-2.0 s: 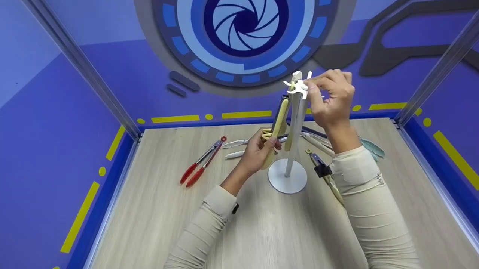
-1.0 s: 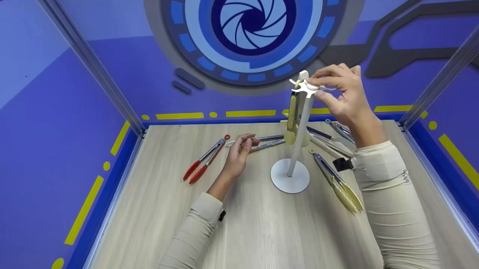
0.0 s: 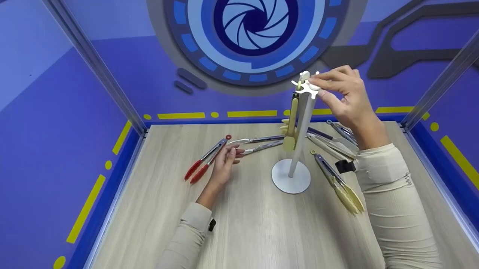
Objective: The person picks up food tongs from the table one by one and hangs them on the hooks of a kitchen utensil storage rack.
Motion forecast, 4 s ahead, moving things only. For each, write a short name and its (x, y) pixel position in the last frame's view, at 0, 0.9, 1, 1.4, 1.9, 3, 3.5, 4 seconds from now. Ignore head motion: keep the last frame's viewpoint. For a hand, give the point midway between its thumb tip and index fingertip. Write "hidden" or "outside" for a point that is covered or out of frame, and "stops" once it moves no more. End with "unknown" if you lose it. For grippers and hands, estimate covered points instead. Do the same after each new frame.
left hand: (239, 151) (230, 151) (230, 151) (229, 152) (223, 151) (210, 162) stops

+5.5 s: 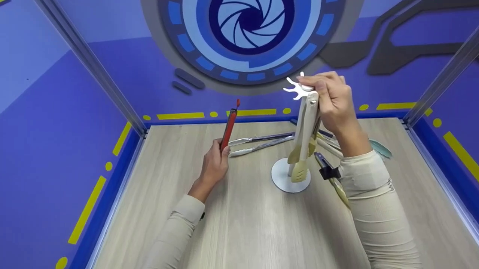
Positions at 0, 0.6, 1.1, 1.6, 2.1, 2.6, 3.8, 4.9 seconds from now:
red tongs: (228, 133) (251, 130) (259, 126) (264, 126) (265, 126) (269, 127) (278, 125) (282, 126)
left hand: (231, 147) (253, 143) (261, 141) (264, 142) (266, 143) (271, 144) (282, 145) (288, 144)

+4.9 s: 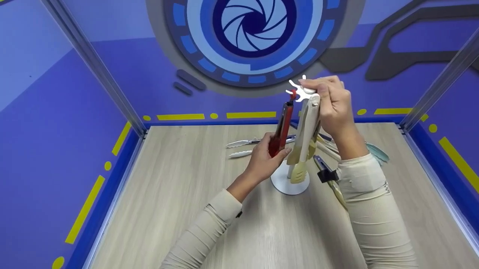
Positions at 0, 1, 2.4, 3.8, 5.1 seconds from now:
white-tipped steel tongs: (252, 146) (252, 146) (252, 146) (266, 146) (254, 136)
left hand: (288, 146) (274, 155) (259, 148) (255, 151) (234, 159)

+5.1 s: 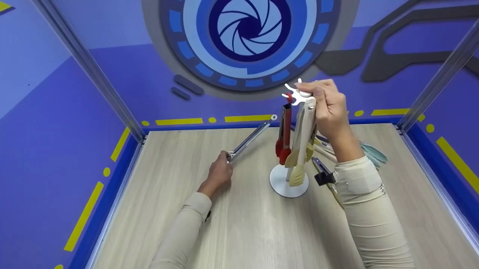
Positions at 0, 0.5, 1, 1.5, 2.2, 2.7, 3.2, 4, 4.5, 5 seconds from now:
white-tipped steel tongs: (249, 140) (239, 133) (235, 129) (243, 132) (260, 138) (267, 142) (269, 141) (275, 141) (280, 140) (280, 141)
left hand: (233, 162) (233, 161) (237, 163) (243, 163) (254, 168) (258, 169) (262, 169) (274, 170) (282, 169) (280, 167)

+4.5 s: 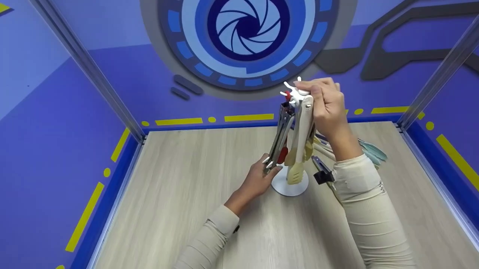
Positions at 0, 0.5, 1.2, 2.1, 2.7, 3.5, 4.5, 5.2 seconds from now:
left hand: (282, 167) (280, 166) (282, 169) (265, 175) (235, 176) (298, 124) (323, 109) (328, 111)
right hand: (307, 89) (306, 88) (306, 90) (332, 80) (356, 134) (340, 166) (330, 174) (327, 177)

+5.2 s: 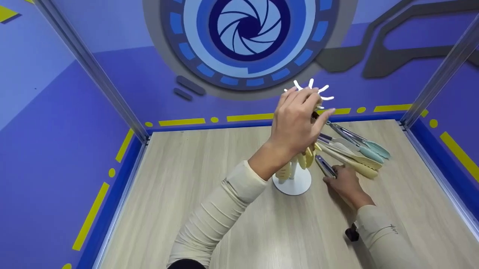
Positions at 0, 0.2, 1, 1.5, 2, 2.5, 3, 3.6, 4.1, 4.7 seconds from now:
yellow-tipped steel tongs: (332, 174) (332, 174) (331, 172) (331, 172) (332, 173) (331, 171) (334, 165) (331, 148) (334, 131) (337, 119)
left hand: (328, 109) (326, 109) (315, 106) (326, 106) (318, 107) stops
right hand: (330, 175) (330, 175) (329, 176) (329, 175) (330, 175) (332, 174) (337, 173) (334, 152) (334, 139) (336, 124)

